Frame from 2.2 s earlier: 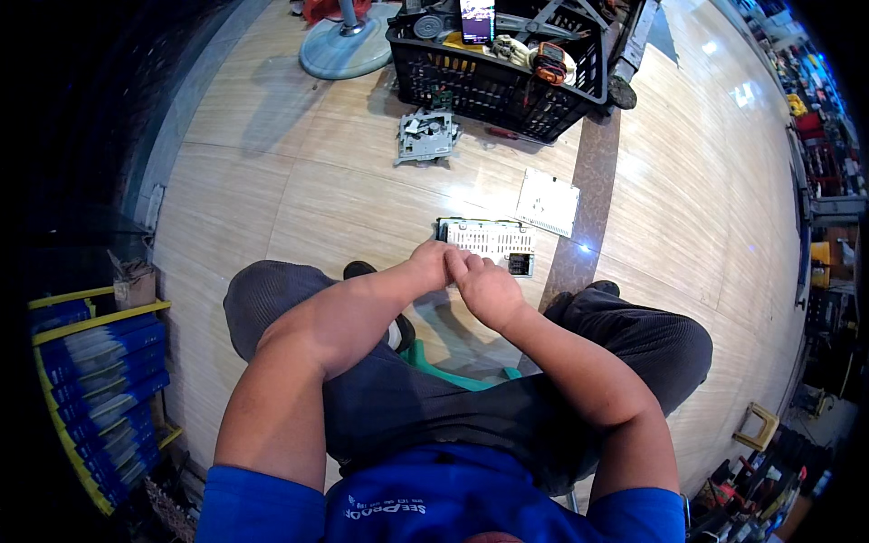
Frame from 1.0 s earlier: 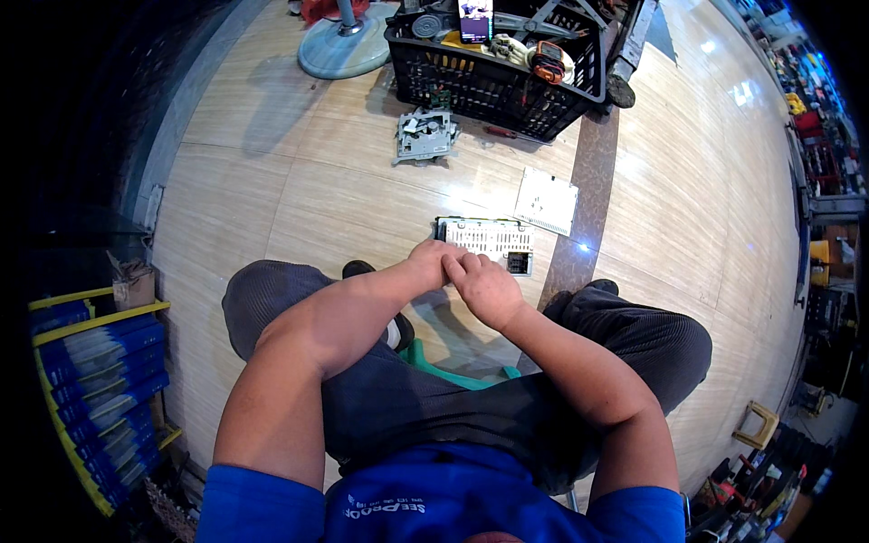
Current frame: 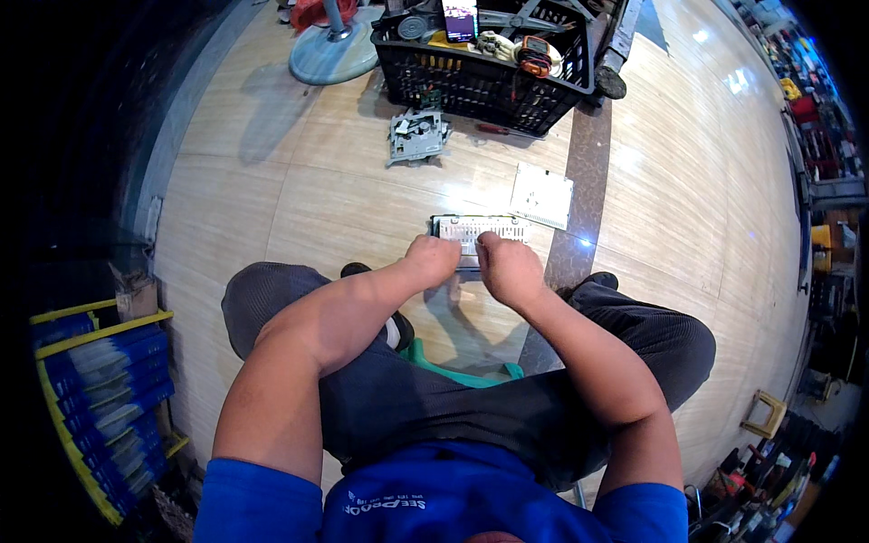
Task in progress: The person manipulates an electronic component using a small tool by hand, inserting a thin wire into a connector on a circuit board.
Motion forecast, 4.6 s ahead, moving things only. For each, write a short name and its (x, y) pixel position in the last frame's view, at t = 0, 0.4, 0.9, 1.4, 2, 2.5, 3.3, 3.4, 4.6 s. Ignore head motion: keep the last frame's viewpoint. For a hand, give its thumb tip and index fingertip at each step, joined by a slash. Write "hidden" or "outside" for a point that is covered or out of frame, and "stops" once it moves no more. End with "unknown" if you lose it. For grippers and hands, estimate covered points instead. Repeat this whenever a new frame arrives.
thin metal tool with dark green handle: hidden (585, 179) (528, 239) (525, 233) (601, 122) (594, 164) (597, 148) (595, 151) (623, 192)
tiny metal component: hidden hidden hidden hidden hidden hidden (556, 158) (555, 157) (614, 193)
left hand: (449, 257)/(446, 258) (449, 263)/(446, 262) (441, 261)/(438, 259) (443, 262)/(440, 260) (522, 179)/(524, 192) (541, 150)/(551, 160) (552, 152)/(561, 167) (552, 152)/(561, 168) (546, 140)/(552, 151)
right hand: (481, 250)/(487, 250) (592, 191)/(588, 171) (552, 248)/(547, 243) (541, 239)/(540, 232) (610, 137)/(599, 141) (594, 143)/(580, 140) (563, 155)/(556, 158) (562, 156)/(555, 159) (621, 190)/(614, 200)

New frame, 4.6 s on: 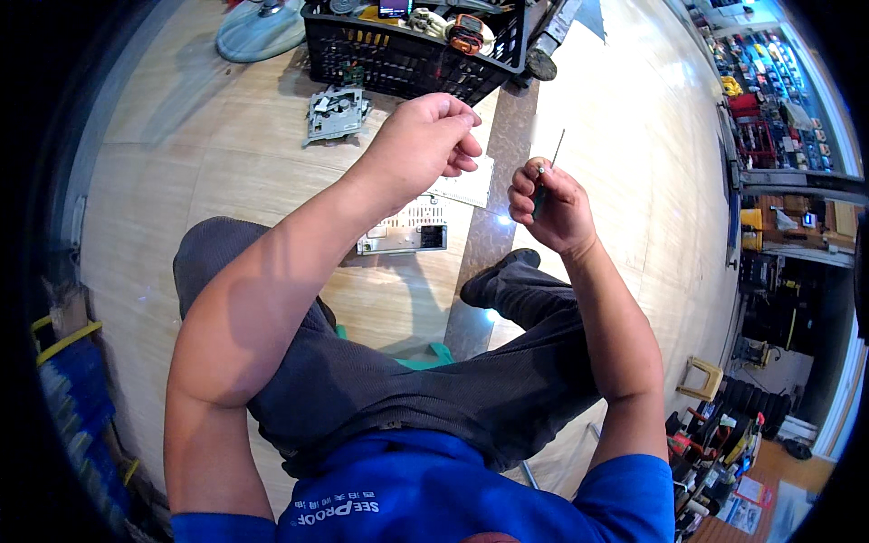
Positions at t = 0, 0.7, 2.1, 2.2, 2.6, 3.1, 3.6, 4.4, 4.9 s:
thin metal tool with dark green handle: (550, 168) (534, 171) (480, 106) (471, 102) (493, 151) (464, 192) (476, 184) (469, 174) (474, 136)
tiny metal component: (540, 168) (508, 175) (465, 118) (457, 118) hidden hidden hidden hidden hidden
left hand: (471, 113)/(476, 125) (478, 159)/(483, 167) (461, 112)/(471, 127) (460, 115)/(465, 128) (446, 132)/(440, 132) (415, 148)/(414, 146) (417, 148)/(415, 145) (415, 151)/(411, 148) (410, 155)/(409, 148)
right hand: (548, 165)/(539, 176) (515, 169)/(509, 177) (472, 121)/(473, 117) (467, 117)/(468, 116) (484, 154)/(487, 156) (459, 195)/(461, 193) (469, 185)/(471, 186) (459, 176)/(459, 177) (467, 137)/(464, 138)

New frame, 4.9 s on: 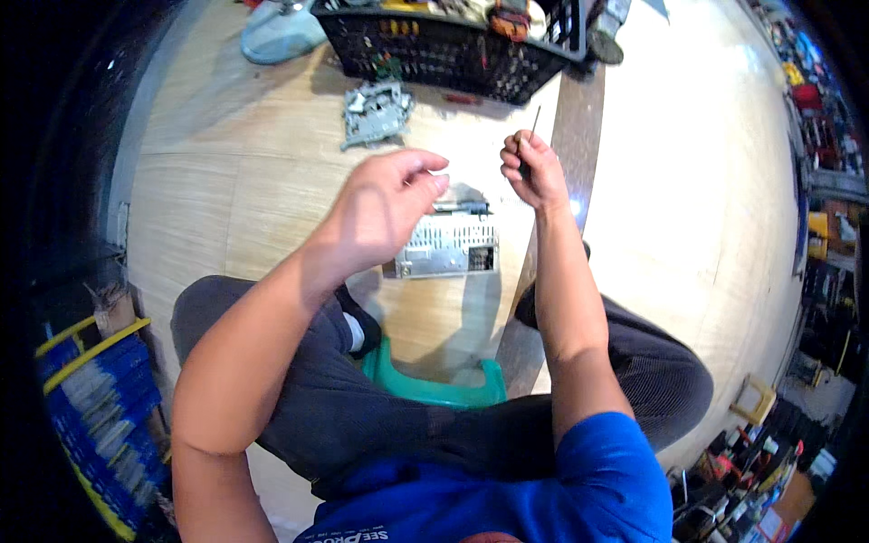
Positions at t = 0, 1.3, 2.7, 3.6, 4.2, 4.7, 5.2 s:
thin metal tool with dark green handle: (530, 138) (452, 193) (486, 204) (503, 213) (522, 201) (514, 208) (512, 199)
left hand: (437, 181)/(441, 166) (437, 211)/(442, 223) (460, 195)/(474, 214) (463, 192)/(483, 215) (468, 203)/(482, 215) (466, 201)/(480, 216) (466, 199)/(488, 212)
right hand: (521, 140)/(518, 141) (444, 220)/(451, 212) (470, 220)/(474, 212) (473, 222)/(479, 215) (476, 219)/(482, 215) (475, 218)/(483, 212) (475, 216)/(486, 209)

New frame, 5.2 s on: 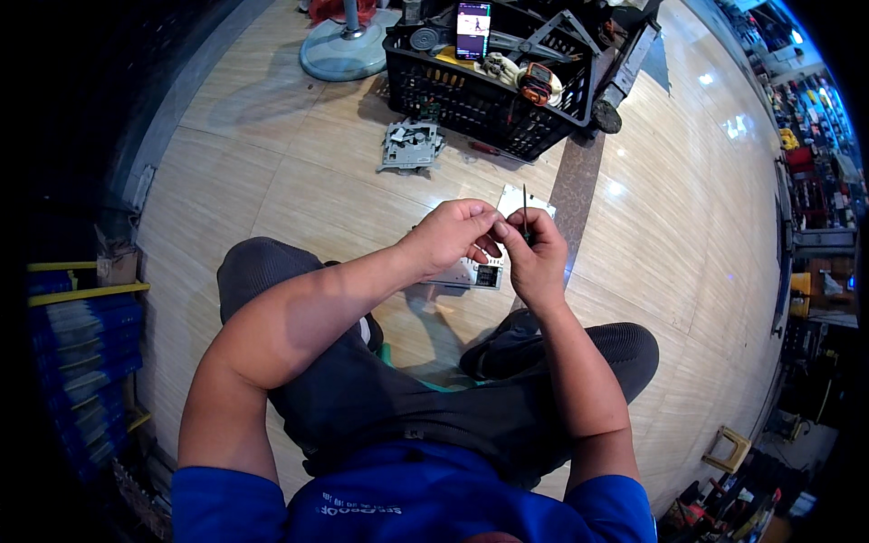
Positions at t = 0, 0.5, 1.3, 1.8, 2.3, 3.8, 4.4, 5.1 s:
thin metal tool with dark green handle: (525, 217) (524, 219) (525, 215) (520, 218) (506, 220) hidden hidden hidden
left hand: (493, 214)/(506, 226) (492, 213)/(504, 224) (494, 210)/(500, 222) (494, 210)/(498, 226) (489, 212)/(495, 227) (472, 130)/(470, 138) (473, 131)/(469, 142) (475, 139)/(466, 149)
right hand: (498, 225)/(506, 223) (498, 224)/(508, 223) (497, 223)/(506, 225) (497, 224)/(503, 223) (497, 229)/(500, 222) (449, 272)/(454, 271) (443, 272)/(444, 268) (441, 271)/(443, 267)

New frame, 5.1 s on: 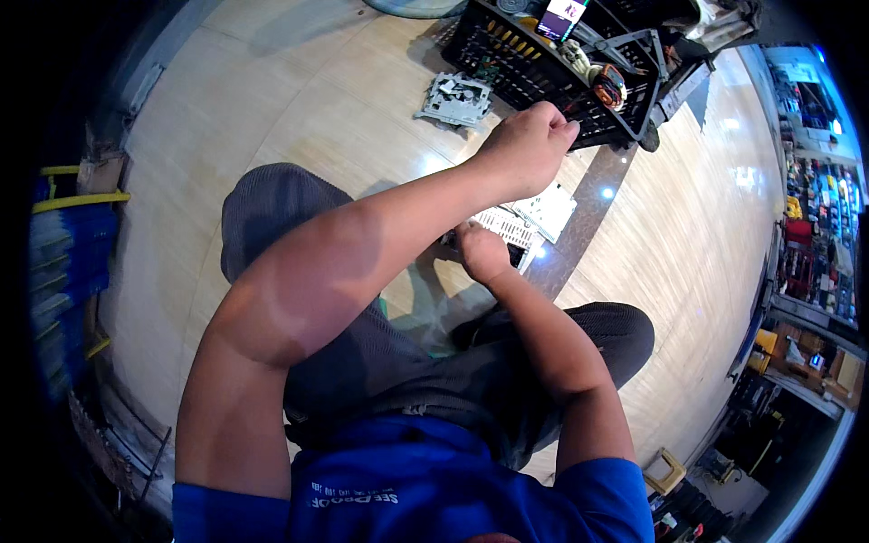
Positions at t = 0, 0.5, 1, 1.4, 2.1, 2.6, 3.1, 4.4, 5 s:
left hand: (574, 127)/(553, 131) (570, 133)/(552, 137) (571, 138)/(552, 142) (571, 140)/(552, 144) (568, 144)/(547, 147) (568, 149)/(547, 149) (570, 153)/(548, 150) (570, 161)/(549, 157) (567, 165)/(547, 159)
right hand: (463, 238)/(465, 235) (460, 235)/(464, 233) (456, 235)/(469, 235) (454, 237)/(475, 248) (456, 237)/(476, 250) (455, 236)/(475, 248) (454, 238)/(471, 242) (460, 240)/(475, 245) (462, 242)/(463, 237)

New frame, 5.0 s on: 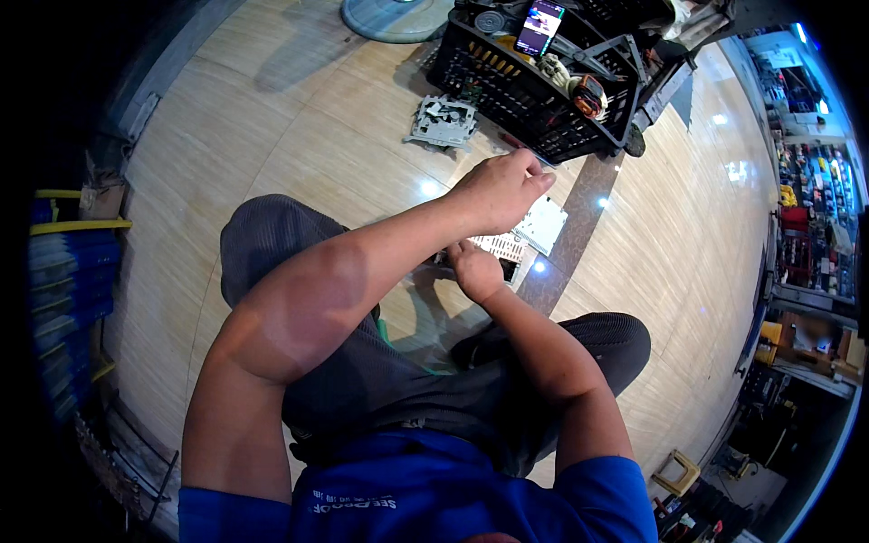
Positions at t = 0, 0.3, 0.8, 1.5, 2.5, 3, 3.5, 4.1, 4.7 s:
left hand: (548, 178)/(530, 173) (552, 180)/(532, 177) (548, 183)/(532, 176) (553, 178)/(533, 176) (551, 176)/(531, 173) (551, 177)/(532, 174) (551, 178)/(531, 174) (549, 181)/(530, 176) (470, 234)/(460, 218)
right hand: (456, 260)/(458, 255) (456, 260)/(458, 254) (453, 258)/(456, 255) (452, 252)/(464, 263) (457, 261)/(456, 256) (457, 260)/(458, 255) (455, 257)/(460, 253) (496, 290)/(488, 272) (480, 278)/(473, 267)

